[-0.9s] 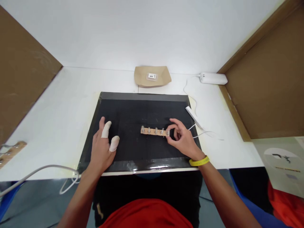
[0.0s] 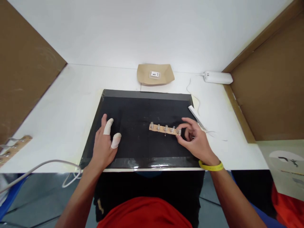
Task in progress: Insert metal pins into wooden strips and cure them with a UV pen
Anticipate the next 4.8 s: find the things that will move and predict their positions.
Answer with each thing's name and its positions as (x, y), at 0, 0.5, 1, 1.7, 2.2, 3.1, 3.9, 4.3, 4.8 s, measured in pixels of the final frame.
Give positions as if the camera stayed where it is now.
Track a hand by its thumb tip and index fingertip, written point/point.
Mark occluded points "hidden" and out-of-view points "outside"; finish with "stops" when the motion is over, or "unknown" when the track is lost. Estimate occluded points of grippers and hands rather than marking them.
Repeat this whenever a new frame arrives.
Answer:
left hand: (119, 131)/(113, 118) (121, 138)/(121, 118) unknown
right hand: (177, 135)/(180, 119) (181, 137)/(184, 123) (177, 136)/(180, 123) (175, 137)/(178, 124) (175, 136)/(178, 123) (175, 135)/(179, 123) (172, 135)/(176, 125) (172, 134)/(177, 124) (172, 134)/(178, 123)

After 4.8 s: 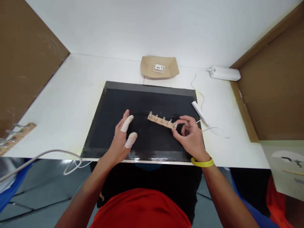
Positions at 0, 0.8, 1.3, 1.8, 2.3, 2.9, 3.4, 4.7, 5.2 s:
wooden strip with metal pegs: (162, 122) (161, 121) (164, 119) (164, 115) (163, 115) (168, 111) (182, 119) hidden hidden
left hand: (135, 133)/(132, 115) (134, 133)/(132, 114) (134, 134)/(132, 115) (151, 131)/(151, 125) (166, 121)/(167, 117) (160, 127)/(161, 122) (156, 144)/(157, 142) (153, 138)/(160, 120) (152, 139)/(152, 121)
right hand: (173, 128)/(180, 118) (171, 127)/(177, 118) (173, 126)/(181, 118) (176, 125)/(186, 114) (175, 127)/(186, 115) (178, 122)/(190, 113) (190, 132)/(203, 123) unknown

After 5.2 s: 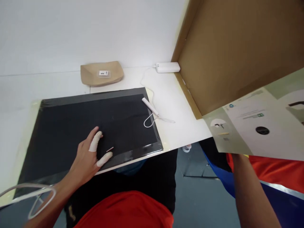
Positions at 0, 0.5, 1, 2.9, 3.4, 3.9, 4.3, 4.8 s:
wooden strip with metal pegs: outside outside outside outside outside outside (65, 120) (102, 114)
left hand: (109, 148)/(103, 130) (113, 153)/(102, 133) (91, 213)/(77, 179) outside unknown

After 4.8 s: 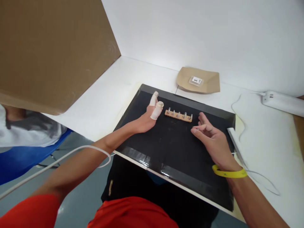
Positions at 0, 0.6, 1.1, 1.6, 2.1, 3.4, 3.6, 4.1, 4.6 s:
wooden strip with metal pegs: (179, 116) (179, 116) (178, 116) (179, 115) (179, 115) (180, 115) (179, 115) (178, 115) (172, 123)
small metal pin: hidden (193, 139) (187, 141) (202, 138) (204, 138) stops
small clear peg with round base: (169, 111) (169, 111) (168, 113) (169, 111) (169, 111) (170, 111) (169, 111) (168, 111) (162, 118)
left hand: (164, 104)/(157, 88) (166, 120)/(168, 108) (169, 115)/(169, 113) (168, 110)/(168, 113) (169, 110)/(168, 112) (169, 110)/(168, 113) (169, 110)/(168, 112) (169, 113)/(167, 111) (162, 119)/(160, 119)
right hand: (192, 128)/(195, 130) (194, 136)/(193, 136) (194, 142)/(188, 135) (204, 141)/(201, 129) (210, 139)/(207, 125) (222, 141)/(224, 136) (210, 139)/(206, 136) (210, 139)/(204, 139) (209, 140)/(206, 140)

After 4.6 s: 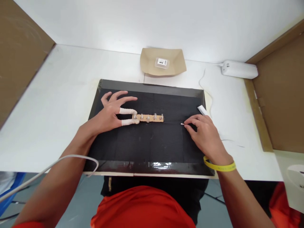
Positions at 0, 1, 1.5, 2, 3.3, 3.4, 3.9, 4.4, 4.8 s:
small clear peg with round base: (135, 117) (135, 118) (135, 119) (136, 119) (133, 113) (133, 108) (132, 103) (135, 106) (134, 105)
left hand: (136, 117)/(135, 117) (133, 120)/(136, 118) (135, 122)/(136, 119) (136, 124)/(137, 119) (134, 112)/(132, 113) (133, 108)/(132, 109) (131, 102)/(130, 104) (135, 105)/(133, 104) (134, 104)/(132, 104)
right hand: (186, 123)/(184, 124) (187, 122)/(183, 123) (186, 122)/(183, 122) (187, 125)/(185, 115) (185, 145)/(194, 132) (193, 136)/(198, 126) (203, 119)/(206, 114) (193, 126)/(189, 120) (185, 124)/(184, 127)

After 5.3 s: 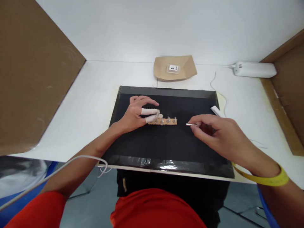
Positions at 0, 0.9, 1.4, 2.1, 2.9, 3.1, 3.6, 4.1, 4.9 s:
small metal pin: (191, 125) (163, 127) (170, 130) (173, 126) (169, 129) (160, 138) (157, 142) (156, 139) (156, 139)
small clear peg with round base: (159, 115) (157, 129) (158, 131) (159, 133) (159, 133) (159, 132) (159, 132) (159, 132) (159, 126)
left hand: (158, 114)/(158, 115) (156, 129)/(156, 130) (157, 132)/(157, 132) (157, 133)/(158, 133) (157, 133)/(157, 132) (157, 133)/(157, 132) (157, 132)/(157, 131) (158, 133)/(157, 132) (157, 128)/(157, 126)
right hand: (190, 127)/(188, 128) (170, 132)/(160, 128) (172, 135)/(167, 129) (171, 134)/(167, 130) (170, 135)/(168, 131) (168, 138)/(165, 132) (166, 141)/(162, 136) (166, 137)/(163, 132) (167, 135)/(161, 131)

